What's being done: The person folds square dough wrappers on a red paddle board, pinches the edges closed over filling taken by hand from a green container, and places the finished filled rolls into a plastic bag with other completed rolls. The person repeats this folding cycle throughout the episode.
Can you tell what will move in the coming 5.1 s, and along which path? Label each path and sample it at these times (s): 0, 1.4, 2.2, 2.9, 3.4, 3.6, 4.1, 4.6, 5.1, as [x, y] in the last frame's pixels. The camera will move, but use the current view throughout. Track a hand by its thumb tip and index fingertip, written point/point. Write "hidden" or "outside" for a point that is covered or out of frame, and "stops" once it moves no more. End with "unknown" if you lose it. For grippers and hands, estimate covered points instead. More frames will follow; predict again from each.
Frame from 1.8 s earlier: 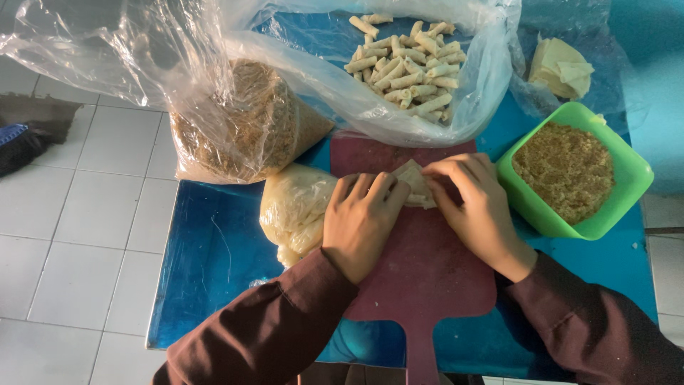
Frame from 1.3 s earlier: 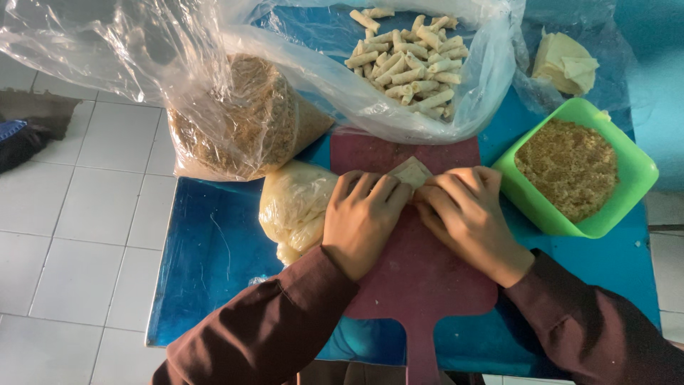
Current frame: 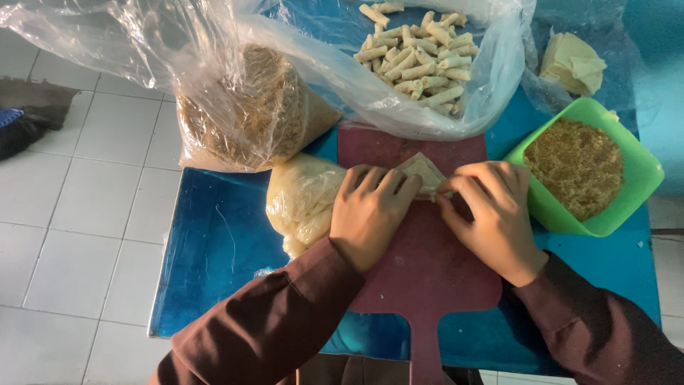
left hand: [407, 199]/[415, 180] [408, 198]/[412, 187] [409, 197]/[414, 184] [407, 196]/[413, 184] [408, 197]/[415, 184] [408, 198]/[415, 181] [411, 199]/[418, 182] [407, 202]/[423, 182] [404, 203]/[404, 192]
right hand: [440, 202]/[444, 192] [436, 211]/[439, 202] [435, 203]/[443, 191] [433, 209]/[434, 204] [445, 198]/[441, 185] [435, 201]/[435, 191] stops

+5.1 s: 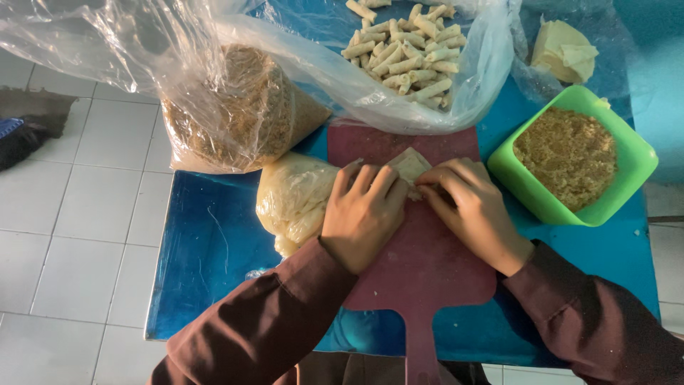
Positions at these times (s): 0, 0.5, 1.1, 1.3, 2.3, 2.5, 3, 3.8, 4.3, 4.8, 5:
square dough wrapper: [410, 170] [412, 167] [409, 168] [411, 167] [399, 172] [400, 173] [403, 172] [412, 157] [446, 56] hidden hidden
left hand: [399, 199]/[398, 187] [397, 197]/[405, 178] [395, 198]/[402, 178] [395, 200]/[406, 178] [386, 213]/[398, 192] [387, 217]/[397, 196] [393, 213]/[399, 200] [396, 211]/[408, 187] [398, 208]/[409, 188] [378, 199]/[387, 175] [376, 192]/[384, 174]
right hand: [426, 191]/[425, 183] [422, 196]/[422, 185] [418, 194]/[421, 184] [419, 195]/[423, 184] [413, 190]/[420, 182] [417, 184]/[419, 172] [416, 180]/[412, 168] [422, 165]/[423, 153] [477, 65]/[489, 31] [551, 163]/[552, 148] [548, 155]/[554, 157]

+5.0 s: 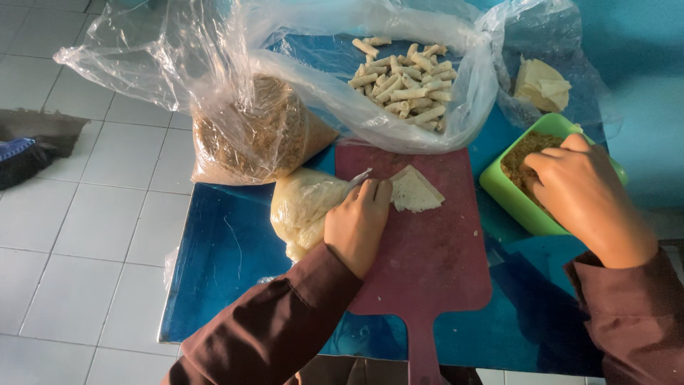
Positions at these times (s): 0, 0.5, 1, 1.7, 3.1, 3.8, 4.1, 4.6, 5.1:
left hand: [377, 208]/[384, 191] [375, 205]/[382, 193] [379, 198]/[381, 189] [395, 194]/[392, 184] [400, 202]/[402, 191] [403, 199]/[402, 191] [405, 198]/[402, 191] [402, 202]/[402, 188] [404, 205]/[411, 190]
right hand: [535, 176]/[540, 177] [497, 169]/[498, 164] [412, 199]/[406, 186] [419, 197]/[424, 191] [423, 195]/[424, 183] [432, 196]/[429, 183] [428, 197]/[422, 182] [423, 204]/[418, 195] [429, 199]/[431, 188]

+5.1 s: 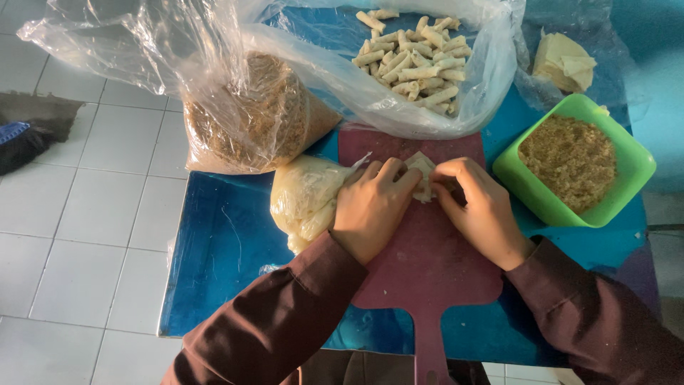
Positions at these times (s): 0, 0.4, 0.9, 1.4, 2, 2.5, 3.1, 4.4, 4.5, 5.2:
square dough wrapper: [422, 178] [421, 175] [418, 177] [424, 178] [420, 175] [418, 171] [417, 170] [419, 162] [418, 159] [414, 150]
left hand: [411, 193]/[418, 177] [407, 191]/[411, 180] [396, 195]/[409, 177] [404, 184]/[406, 172] [411, 181]/[411, 168] [408, 182]/[412, 173] [412, 186]/[413, 168] [399, 182]/[412, 153] [399, 181]/[414, 151] [389, 182]/[393, 165]
right hand: [436, 186]/[440, 175] [435, 191]/[430, 181] [436, 187]/[427, 178] [416, 204]/[423, 169] [429, 184]/[428, 163] [428, 185]/[427, 175] [426, 189]/[425, 178] [429, 170]/[425, 161] [428, 172]/[425, 161] [425, 162]/[422, 150]

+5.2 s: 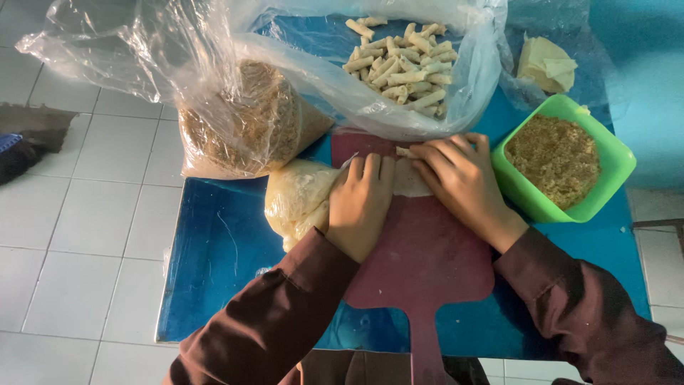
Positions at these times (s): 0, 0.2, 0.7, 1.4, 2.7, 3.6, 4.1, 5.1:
square dough wrapper: [406, 152] [409, 152] [436, 139] hidden hidden hidden hidden hidden
square dough wrapper: [410, 180] [413, 179] [419, 176] [419, 175] [408, 209] [414, 211] [422, 212] [416, 212]
left hand: [382, 185]/[386, 167] [383, 188]/[387, 171] [388, 183]/[391, 168] [403, 202]/[413, 188] [385, 222]/[381, 216] [404, 216]/[400, 204] [407, 220]/[402, 205] [411, 231]/[411, 208]
right hand: [417, 164]/[414, 152] [418, 158]/[418, 149] [445, 145]/[448, 134] [539, 169]/[544, 151] [417, 223]/[413, 208] [429, 225]/[427, 214] [444, 216]/[446, 209] [425, 225]/[427, 211]

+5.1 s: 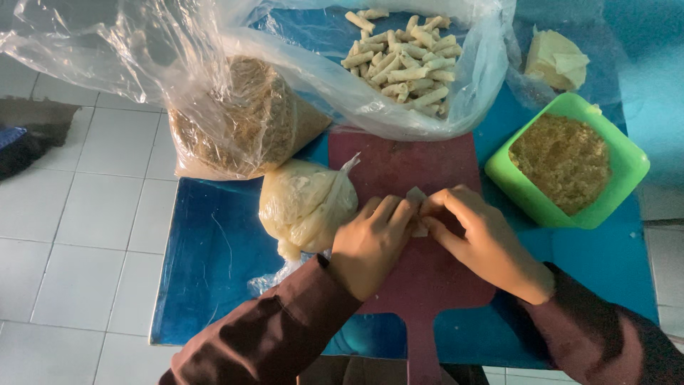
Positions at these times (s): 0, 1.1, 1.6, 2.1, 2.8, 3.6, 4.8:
square dough wrapper: [417, 213] [415, 210] [415, 206] [416, 204] [414, 200] [417, 198] [423, 177]
left hand: [412, 232]/[411, 208] [397, 229]/[408, 201] [408, 218]/[404, 205] [397, 223]/[409, 201] [399, 222]/[407, 205] [406, 213]/[411, 177] [293, 165]/[298, 97]
right hand: [426, 226]/[428, 212] [418, 252]/[420, 221] [421, 219]/[422, 212] [423, 225]/[418, 214] [427, 219]/[424, 206] [429, 211]/[425, 197] [430, 188]/[432, 175]

